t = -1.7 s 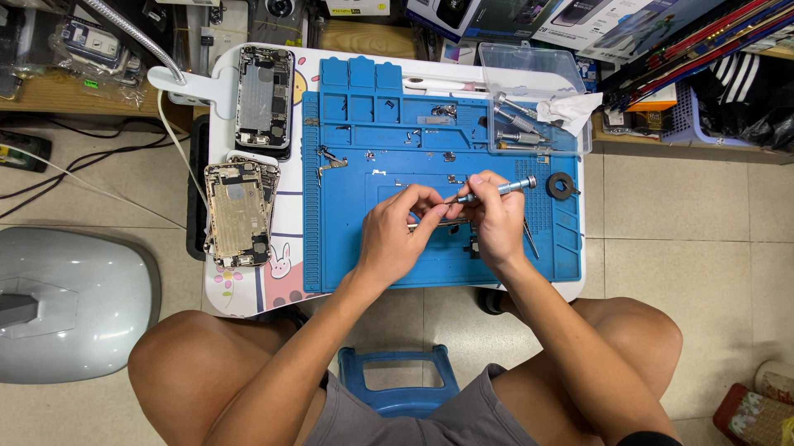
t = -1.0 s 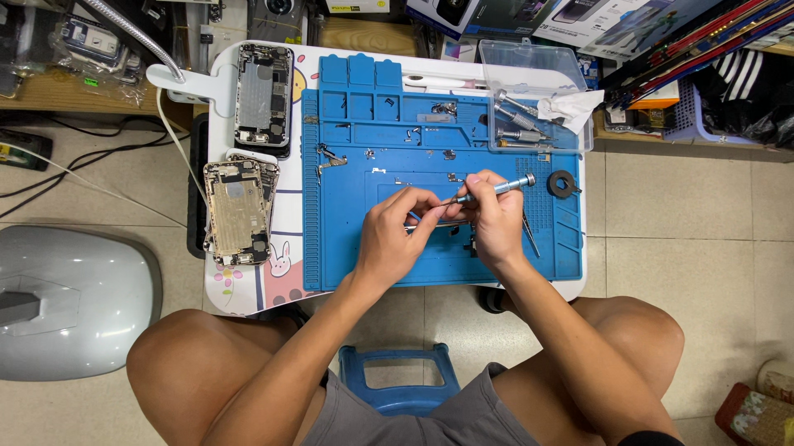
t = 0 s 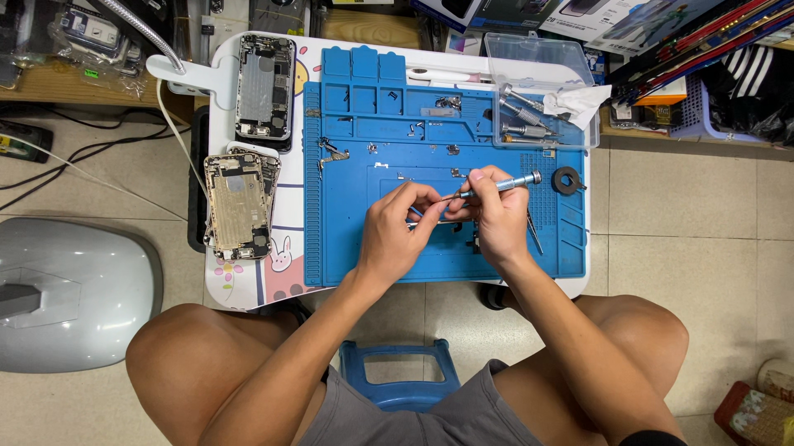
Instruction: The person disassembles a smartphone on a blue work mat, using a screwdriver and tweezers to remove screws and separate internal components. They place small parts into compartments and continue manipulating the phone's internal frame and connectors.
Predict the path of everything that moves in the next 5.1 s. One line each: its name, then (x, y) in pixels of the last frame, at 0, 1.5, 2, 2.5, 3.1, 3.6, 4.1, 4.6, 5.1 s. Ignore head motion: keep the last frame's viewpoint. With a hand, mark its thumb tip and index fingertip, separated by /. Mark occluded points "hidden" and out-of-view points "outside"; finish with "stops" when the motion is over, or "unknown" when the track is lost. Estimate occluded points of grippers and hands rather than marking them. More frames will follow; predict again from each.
blue precision screwdriver: (501, 186) (502, 189) (476, 208) (451, 211) (440, 212) stops
gold smartphone housing: (439, 222) (426, 220) (424, 216) (422, 218) (415, 219) stops
left hand: (443, 203)/(439, 204) (408, 220)/(423, 212) (408, 219)/(419, 211) stops
right hand: (473, 172)/(464, 189) (471, 177)/(480, 189) (473, 198)/(479, 198) (438, 206)/(445, 213) (428, 207)/(432, 212) stops

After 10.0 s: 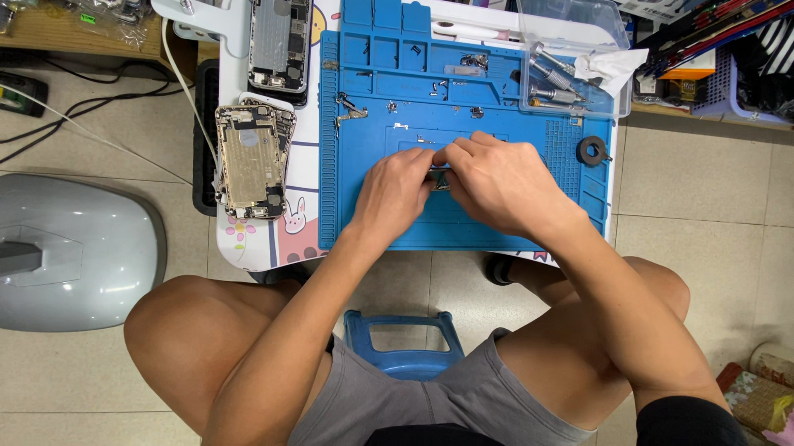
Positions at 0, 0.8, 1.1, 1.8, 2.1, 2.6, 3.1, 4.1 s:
blue precision screwdriver: hidden hidden hidden hidden hidden (448, 179) (543, 177) (578, 197)
right hand: (449, 170)/(456, 173) (446, 168)/(455, 175) (451, 169)/(457, 176) (453, 172)/(456, 175) (457, 166)/(460, 173) (456, 173)/(460, 170) (537, 167)/(532, 161) (580, 190)/(574, 185)

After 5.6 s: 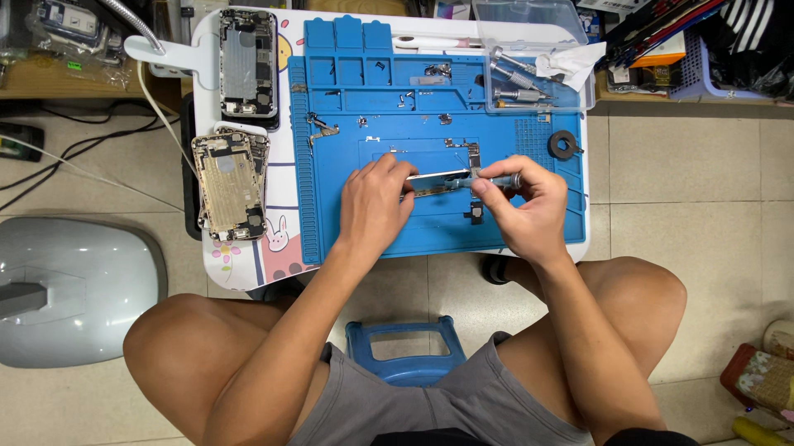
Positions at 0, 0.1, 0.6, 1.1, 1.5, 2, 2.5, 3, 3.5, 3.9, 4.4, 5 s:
blue precision screwdriver: (484, 182) (477, 179) (441, 189) (439, 188) (441, 187) (439, 191) (440, 189) hidden hidden hidden hidden hidden
gold smartphone housing: (427, 185) (427, 185) (418, 189) (416, 189) stops
left hand: (406, 196)/(412, 177) (404, 196)/(412, 177) (399, 197)/(409, 180) (399, 197)/(410, 179) (400, 197)/(410, 180) (400, 197)/(409, 180) (400, 197)/(409, 182) (398, 192)/(410, 180) (397, 192)/(408, 178) (399, 195)/(408, 180) (399, 194)/(405, 184) (403, 198)/(403, 191)
right hand: (475, 177)/(480, 174) (479, 167)/(473, 173) (428, 184)/(433, 185) (427, 186)/(433, 187) (427, 186)/(431, 185) (427, 188)/(430, 190) (428, 188)/(432, 188) (427, 185)/(426, 185) (425, 188)/(420, 179) (425, 185)/(420, 171) (423, 182)/(418, 171) (423, 181)/(423, 176)

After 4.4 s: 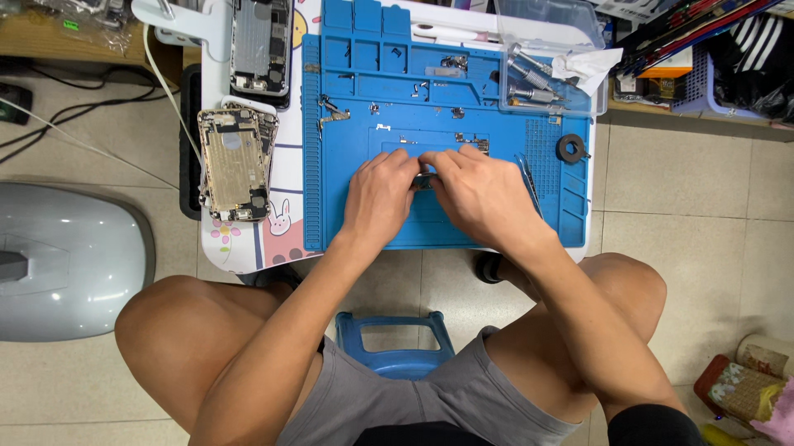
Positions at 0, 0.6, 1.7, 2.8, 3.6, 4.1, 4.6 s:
blue precision screwdriver: hidden hidden hidden hidden (625, 184) (586, 195) (592, 197)
gold smartphone housing: (423, 181) (418, 181) (417, 181) (430, 180) (439, 176) (439, 179) (459, 180)
left hand: (406, 185)/(414, 175) (409, 190)/(410, 182) (409, 185)/(408, 182) (404, 183)/(418, 170) (416, 188)/(419, 178) (418, 191)/(420, 186) (452, 209)/(452, 200)
right hand: (435, 174)/(430, 162) (434, 173)/(434, 167) (428, 171)/(433, 172) (449, 180)/(444, 165) (615, 182)/(623, 171) (581, 199)/(587, 194) (524, 210)/(514, 191)

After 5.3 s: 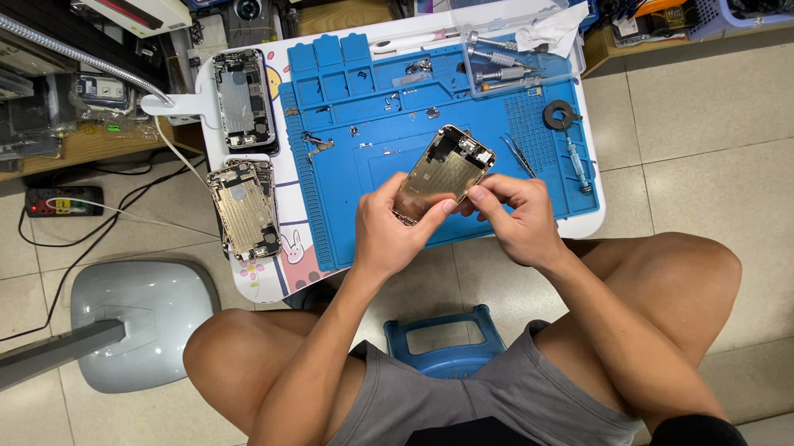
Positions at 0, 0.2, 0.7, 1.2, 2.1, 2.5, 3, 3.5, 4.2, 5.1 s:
left hand: (453, 201)/(439, 199) (447, 197)/(432, 196) (447, 188)/(433, 189) (444, 192)/(426, 197) (442, 192)/(436, 195) (438, 196)/(434, 197) (435, 196)/(432, 199) (440, 200)/(434, 203) stops
right hand: (472, 186)/(465, 208) (467, 182)/(462, 204) (464, 176)/(462, 202) (457, 176)/(454, 202) (453, 179)/(459, 189) (453, 183)/(460, 188) (452, 184)/(454, 192) (457, 188)/(460, 193) (458, 165)/(453, 194) (461, 165)/(457, 185)

